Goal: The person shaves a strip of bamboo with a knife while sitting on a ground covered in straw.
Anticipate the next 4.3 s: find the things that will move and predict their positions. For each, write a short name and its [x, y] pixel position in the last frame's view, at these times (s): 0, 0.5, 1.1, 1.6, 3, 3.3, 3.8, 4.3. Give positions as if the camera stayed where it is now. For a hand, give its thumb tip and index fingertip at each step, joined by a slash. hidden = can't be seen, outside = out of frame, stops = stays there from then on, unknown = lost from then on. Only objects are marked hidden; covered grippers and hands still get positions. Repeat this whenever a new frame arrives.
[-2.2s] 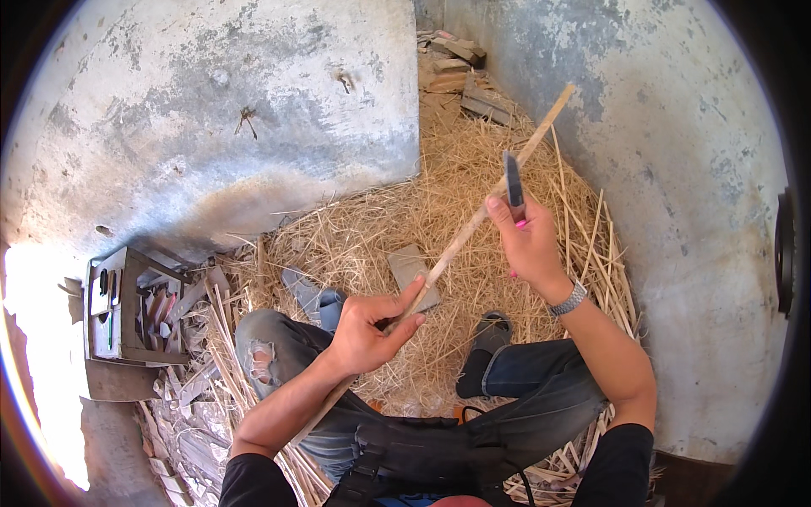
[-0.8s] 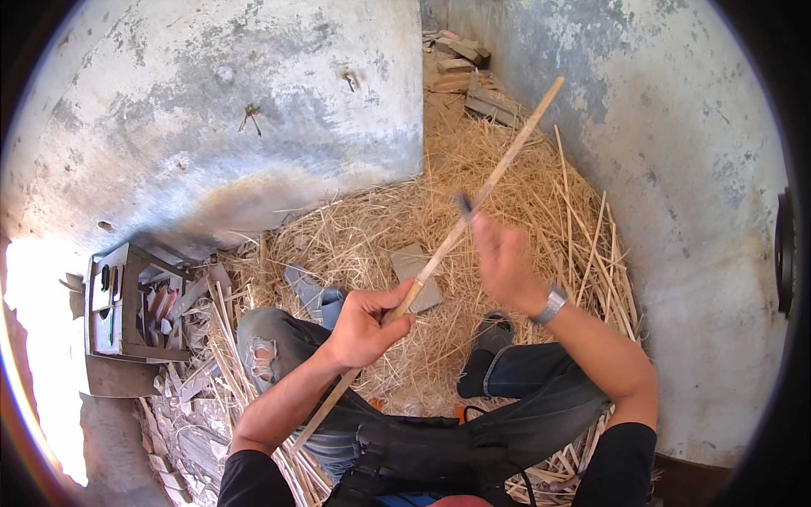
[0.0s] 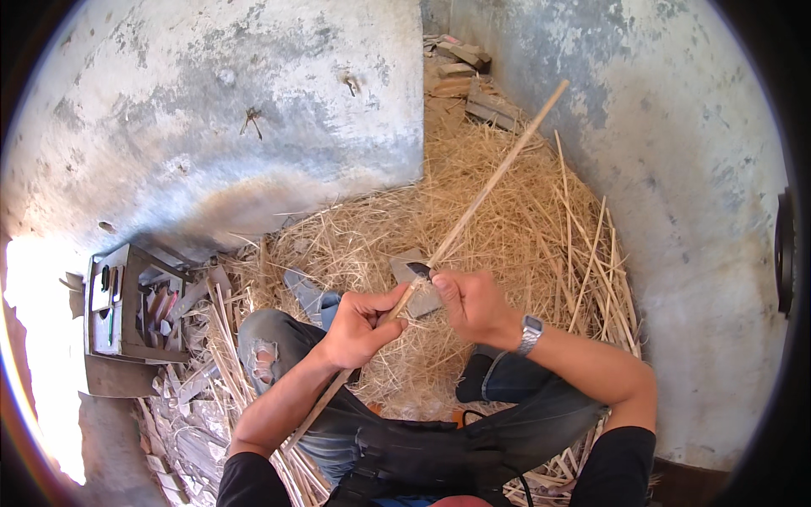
long bamboo strip: [421, 278] [425, 283] [415, 282] [417, 281] [433, 302] [421, 293] stops
knife with pink handle: [431, 276] [424, 284] [464, 216] [462, 247] [555, 155] [505, 187] [508, 175] [502, 183]
left hand: [406, 322]/[415, 287] [408, 329]/[419, 292] [405, 324]/[423, 290] [407, 321]/[417, 284] [416, 336]/[425, 300] [405, 332]/[412, 297] [403, 327]/[409, 295] [408, 323]/[415, 293]
right hand: [445, 271]/[448, 286] [449, 269]/[452, 283] [468, 232]/[472, 256] [443, 265]/[443, 273] [557, 160]/[549, 194] [516, 191]/[517, 222] [502, 194]/[500, 220] [489, 212]/[485, 229]

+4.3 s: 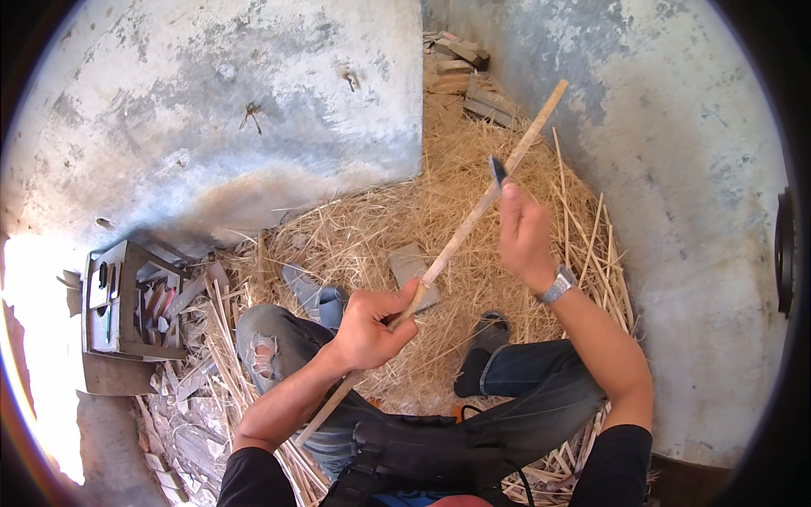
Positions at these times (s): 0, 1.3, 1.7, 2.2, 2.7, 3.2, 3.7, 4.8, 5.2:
long bamboo strip: [423, 285] [384, 178] [392, 173] [388, 185] [381, 192] [394, 190] [379, 182] [366, 183] [367, 182]
knife with pink handle: [502, 180] [450, 217] [432, 226] [438, 223] [425, 240] [506, 190] [410, 254] [432, 227] [421, 272]
left hand: [408, 318]/[415, 288] [402, 189]/[384, 197] [405, 178]/[395, 168] [396, 197]/[395, 186] [388, 206]/[389, 199] [396, 205]/[394, 201] [384, 197]/[381, 184] [368, 196]/[368, 190] [369, 198]/[370, 194]
right hand: [489, 208]/[485, 224] [437, 242]/[439, 223] [419, 250]/[423, 237] [442, 247]/[434, 231] [431, 259]/[419, 262] [470, 228]/[448, 248] [422, 263]/[421, 295] [435, 250]/[428, 284] [421, 281]/[421, 309]

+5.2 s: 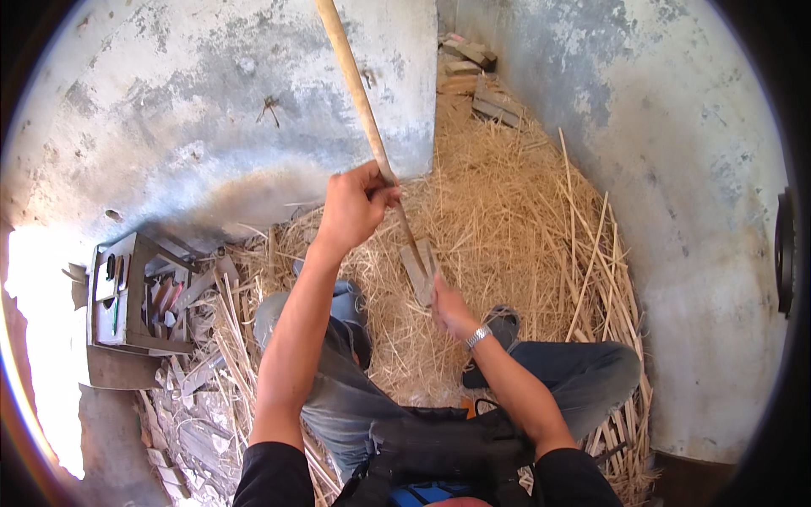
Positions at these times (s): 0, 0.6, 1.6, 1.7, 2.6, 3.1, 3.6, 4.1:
long bamboo strip: [387, 172] [386, 172] [384, 173] [382, 175] [380, 173] [368, 179] [341, 194] [290, 221]
knife with pink handle: [433, 264] [454, 197] [425, 254] [436, 235] [444, 300] [465, 271] [464, 247] [527, 264]
left hand: [388, 188]/[390, 184] [387, 189]/[391, 186] [383, 178]/[384, 173] [383, 176]/[382, 172] [384, 176]/[379, 176] [369, 161]/[365, 163] [312, 156]/[314, 156] [186, 184]/[194, 168]
right hand: [434, 273]/[433, 300] [453, 224]/[451, 263] [429, 263]/[427, 286] [428, 252]/[422, 273] [442, 304]/[436, 322] [440, 273]/[449, 274] [441, 270]/[452, 270] [494, 262]/[501, 264]

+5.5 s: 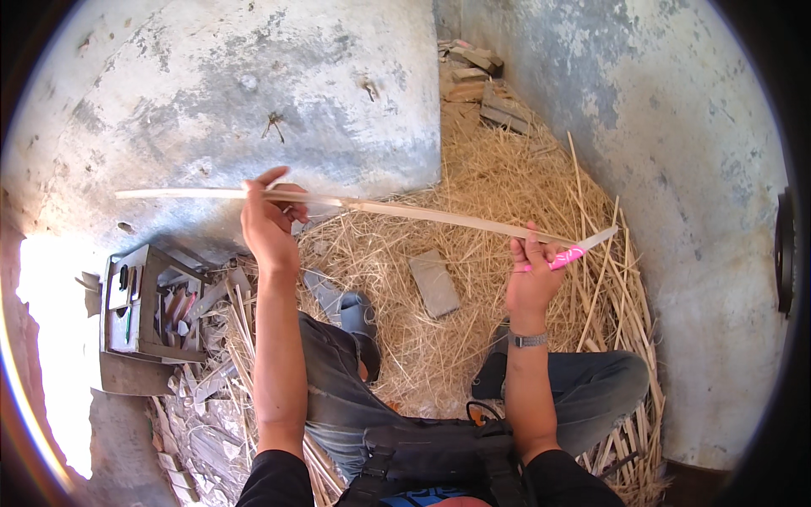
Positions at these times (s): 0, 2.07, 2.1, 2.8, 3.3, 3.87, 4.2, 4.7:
long bamboo strip: [352, 204] [423, 359] [423, 359] [416, 358] [411, 359] [426, 357] [433, 354] [439, 345]
knife with pink handle: [578, 250] [573, 226] [565, 227] [534, 264] [522, 257] [562, 231] [565, 233] [477, 312]
left hand: [239, 186]/[281, 176] [414, 372]/[418, 354] [414, 372]/[418, 354] [410, 369]/[411, 356] [406, 371]/[405, 357] [420, 367]/[421, 352] [428, 366]/[429, 353] [436, 355]/[441, 342]
right hand: [533, 236]/[545, 253] [575, 237]/[572, 252] [571, 240]/[570, 255] [541, 276]/[539, 294] [534, 264]/[530, 276] [550, 253]/[545, 270] [552, 256]/[548, 271] [497, 309]/[504, 322]

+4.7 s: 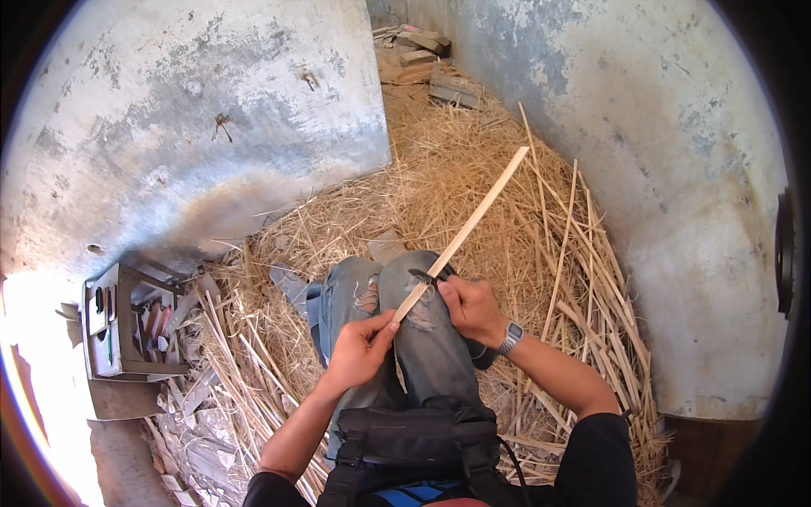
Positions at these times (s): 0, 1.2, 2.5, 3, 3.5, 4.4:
long bamboo strip: [397, 318] [398, 323] [415, 290] [399, 313] [372, 340] [404, 287]
knife with pink handle: [431, 281] [443, 254] [446, 254] [467, 232] [507, 184] [430, 267]
left hand: [394, 328]/[399, 315] [393, 340]/[396, 322] [407, 309]/[414, 292] [390, 331]/[393, 313] [360, 358]/[365, 341] [399, 304]/[404, 298]
right hand: [451, 275]/[461, 288] [462, 251]/[463, 262] [447, 264]/[448, 279] [447, 247]/[451, 254] [511, 196]/[503, 211] [438, 270]/[442, 280]

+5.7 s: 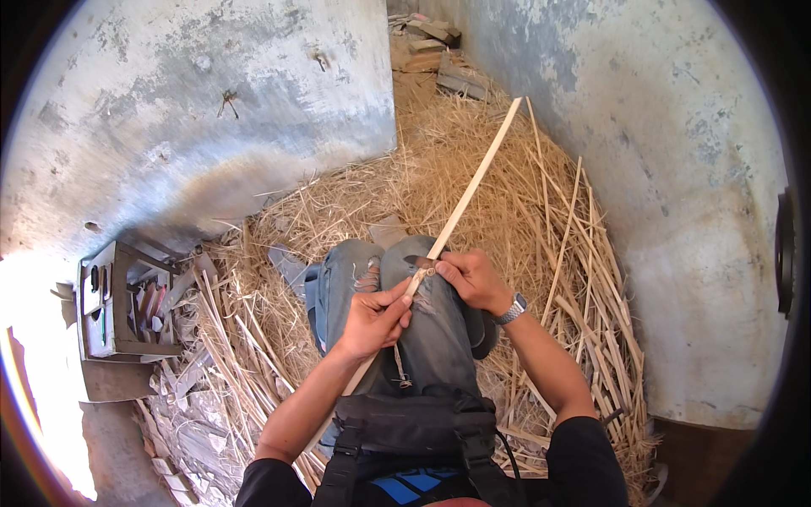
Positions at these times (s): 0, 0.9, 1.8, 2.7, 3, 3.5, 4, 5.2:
long bamboo strip: [419, 274] [416, 272] [412, 272] [421, 272] [417, 269] [421, 267] [423, 266] [398, 298]
knife with pink handle: [428, 264] [435, 297] [425, 246] [449, 203] [420, 245] [456, 247] [448, 249] [449, 221]
left hand: [407, 300]/[417, 282] [406, 301]/[412, 281] [398, 294]/[411, 279] [415, 298]/[416, 280] [412, 292]/[419, 278] [412, 292]/[419, 275] [412, 294]/[413, 275] [391, 315]/[393, 305]
right hand: [440, 263]/[448, 274] [430, 307]/[441, 303] [436, 246]/[438, 256] [461, 208]/[460, 217] [433, 244]/[434, 256] [449, 256]/[453, 266] [432, 267]/[443, 269] [466, 224]/[465, 238]

